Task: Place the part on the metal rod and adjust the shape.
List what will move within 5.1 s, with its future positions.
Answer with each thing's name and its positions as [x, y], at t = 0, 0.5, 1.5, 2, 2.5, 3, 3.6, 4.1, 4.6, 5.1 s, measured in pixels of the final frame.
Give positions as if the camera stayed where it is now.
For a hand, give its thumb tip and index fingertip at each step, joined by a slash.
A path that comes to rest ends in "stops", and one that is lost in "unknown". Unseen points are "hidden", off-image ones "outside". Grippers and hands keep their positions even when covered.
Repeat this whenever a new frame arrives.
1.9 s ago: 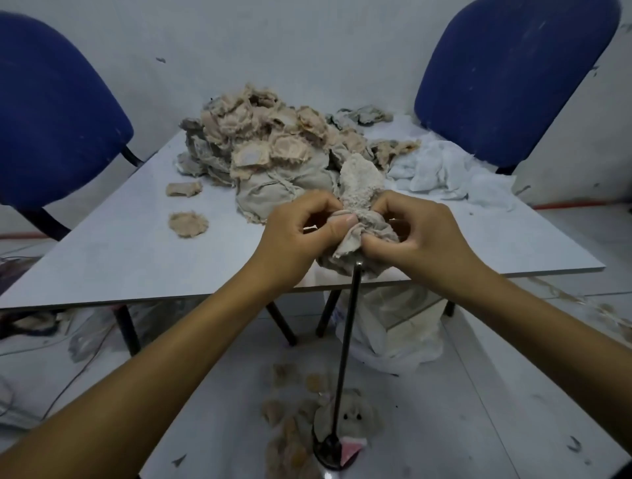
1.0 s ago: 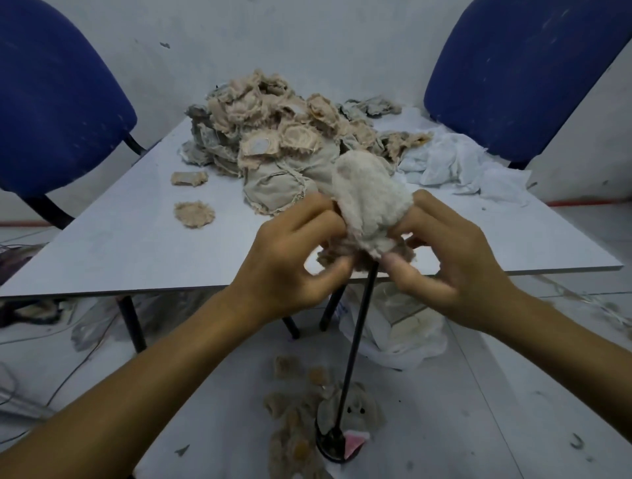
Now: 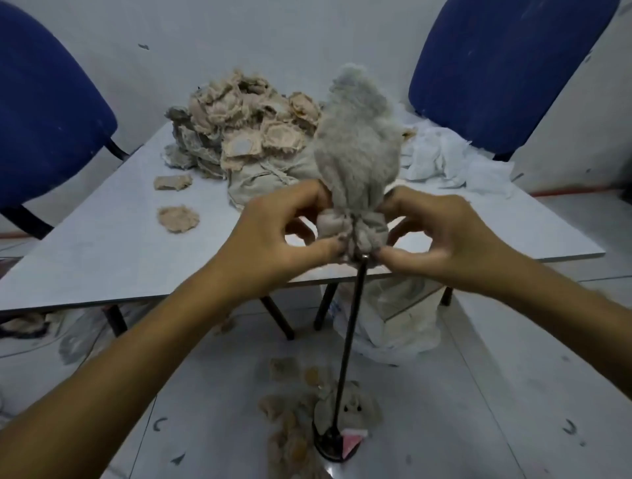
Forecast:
gray plush elephant skin with pink hat: [355, 173] [356, 198] [352, 186] [322, 214] [332, 203] [329, 209] [323, 210] [326, 207] [333, 209] [327, 201]
left hand: [345, 236]/[331, 221] [372, 237]/[350, 229] [346, 204]/[339, 215] [319, 217]/[314, 224] [338, 229]/[328, 228] [331, 229]/[325, 230] [334, 238]/[326, 238] [318, 224]/[320, 227] [325, 229]/[323, 234] [326, 224]/[322, 229]
right hand: [364, 251]/[365, 224] [370, 208]/[388, 216] [348, 220]/[360, 232] [315, 249]/[327, 238] [339, 230]/[353, 236] [335, 240]/[343, 240] [340, 225]/[345, 235] [333, 229]/[348, 238] [329, 240]/[343, 243] [333, 231]/[349, 239]

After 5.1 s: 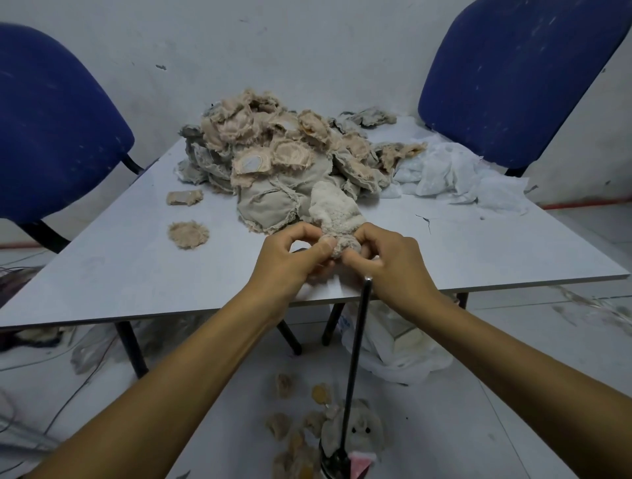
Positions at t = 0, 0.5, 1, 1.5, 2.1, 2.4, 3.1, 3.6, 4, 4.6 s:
gray plush elephant skin with pink hat: [336, 219] [335, 225] [327, 217] [327, 229] [333, 218] [335, 252] [331, 242] [336, 244] [345, 226] [345, 255]
left hand: [334, 243]/[330, 247] [330, 247]/[324, 250] [330, 246]/[320, 249] [332, 256]/[325, 257] [337, 244]/[325, 254] [340, 281]/[344, 227] [320, 255]/[334, 259] [317, 258]/[331, 267] [289, 254]/[309, 226] [345, 234]/[340, 188]
right hand: [342, 250]/[358, 258] [340, 269]/[341, 260] [337, 251]/[352, 254] [344, 249]/[351, 263] [349, 246]/[356, 254] [355, 235]/[364, 241] [350, 234]/[350, 225] [358, 240]/[357, 233] [398, 217]/[394, 196] [364, 243]/[386, 165]

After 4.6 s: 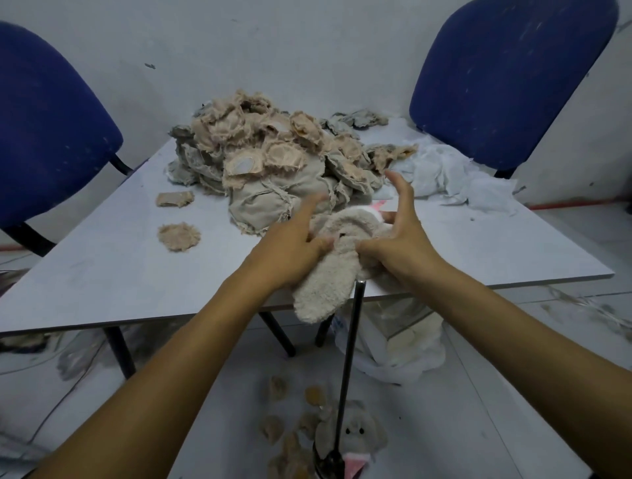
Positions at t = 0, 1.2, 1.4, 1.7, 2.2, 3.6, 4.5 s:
gray plush elephant skin with pink hat: [338, 257] [346, 243] [349, 268] [345, 284] [359, 305] [358, 324] [351, 325]
left hand: [338, 235]/[332, 190] [336, 247]/[325, 252] [338, 280]/[329, 281] [357, 294]/[335, 238] [334, 335]/[344, 299] [366, 331]/[335, 335] [350, 340]/[346, 316]
right hand: [356, 244]/[378, 167] [376, 244]/[375, 235] [370, 267]/[370, 264] [353, 313]/[351, 302] [371, 336]/[363, 267] [357, 339]/[353, 326] [358, 310]/[359, 291]

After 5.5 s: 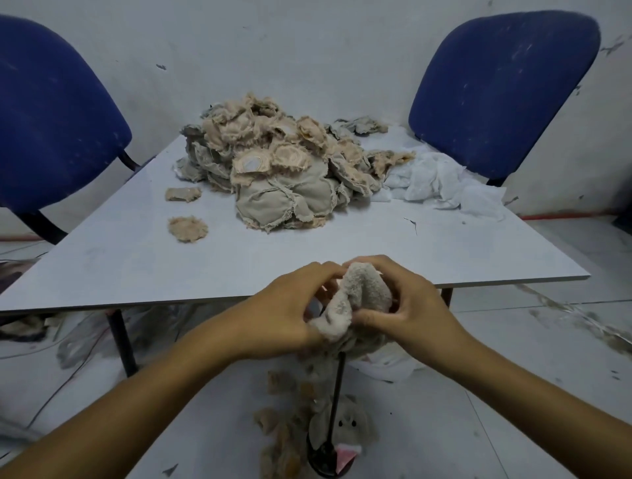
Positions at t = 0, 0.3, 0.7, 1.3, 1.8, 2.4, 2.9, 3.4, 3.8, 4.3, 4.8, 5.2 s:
gray plush elephant skin with pink hat: [354, 308] [345, 307] [349, 305] [347, 312] [343, 305] [340, 295] [348, 308] [348, 300] [347, 313] [360, 246] [375, 244] [384, 242]
left hand: [346, 324]/[363, 281] [348, 281]/[357, 257] [324, 310]/[343, 292] [355, 304]/[344, 296] [340, 304]/[333, 284] [348, 281]/[349, 264] [345, 309]/[323, 299] [359, 270]/[361, 258] [353, 283]/[353, 275] [337, 224]/[352, 213] [359, 229]/[377, 227] [381, 227]/[385, 227]
right hand: [341, 318]/[345, 266] [352, 313]/[352, 288] [341, 311]/[343, 291] [344, 328]/[352, 318] [345, 310]/[343, 283] [353, 300]/[358, 282] [351, 315]/[355, 299] [353, 298]/[353, 283] [350, 330]/[346, 304] [372, 242]/[374, 208] [409, 219]/[407, 197] [410, 212]/[423, 187]

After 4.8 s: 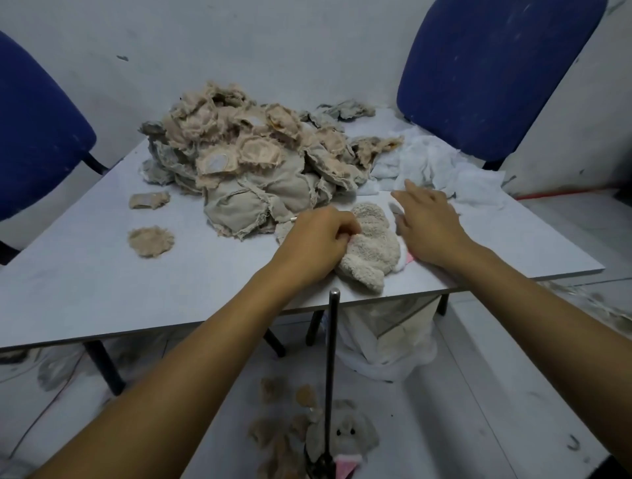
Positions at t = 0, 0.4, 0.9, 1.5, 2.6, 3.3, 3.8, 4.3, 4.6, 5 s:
gray plush elephant skin with pink hat: [360, 247] [371, 245] [350, 254] [325, 276] [323, 273] [315, 270] stops
small white fabric piece: hidden hidden [383, 196] [340, 229] [349, 233] [341, 247] [340, 254] [331, 253] [342, 257] [340, 259]
left hand: [341, 231]/[361, 227] [365, 228]/[371, 227] [334, 256]/[339, 243] [325, 251]/[338, 248] [323, 240]/[325, 238] [318, 238]/[320, 235] [318, 240]/[319, 236] [310, 240]/[312, 235] stops
right hand: [399, 213]/[395, 189] [400, 205]/[413, 176] [371, 188]/[388, 183] [337, 219]/[339, 183] [328, 241]/[341, 221] [335, 249]/[327, 232] [326, 246]/[329, 234] [322, 251]/[320, 240] [328, 252]/[323, 240] [321, 261]/[318, 250]

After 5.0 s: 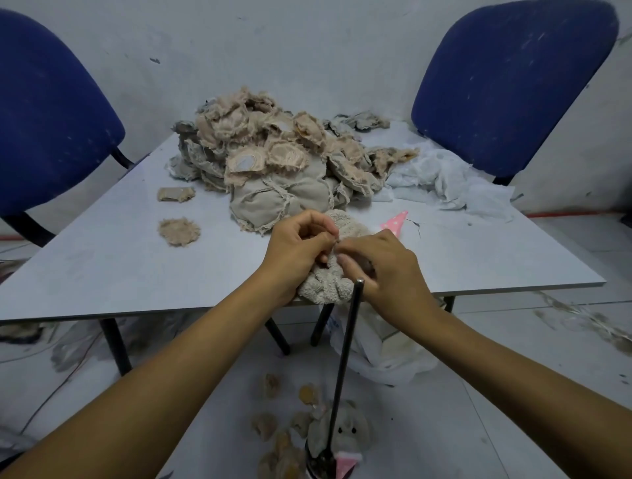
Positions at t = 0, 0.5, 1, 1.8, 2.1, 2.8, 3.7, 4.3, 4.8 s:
gray plush elephant skin with pink hat: [330, 267] [331, 265] [355, 251] [368, 260] [361, 261] [373, 257] [374, 256] [351, 247] [357, 254]
small white fabric piece: [358, 257] [355, 260] [353, 262] [352, 257] [352, 251] [352, 237] hidden hidden hidden
left hand: [330, 240]/[334, 234] [329, 238]/[334, 233] [352, 248]/[360, 211] [363, 232]/[371, 219] [350, 242]/[360, 228] [368, 244]/[360, 222] [368, 250]/[367, 239] [339, 230]/[354, 208] [345, 236]/[358, 190]
right hand: [341, 257]/[338, 248] [346, 257]/[337, 225] [355, 244]/[371, 211] [370, 246]/[367, 213] [371, 252]/[365, 213] [378, 244]/[375, 212] [383, 243]/[377, 208] [346, 246]/[362, 202] [359, 229]/[352, 211]

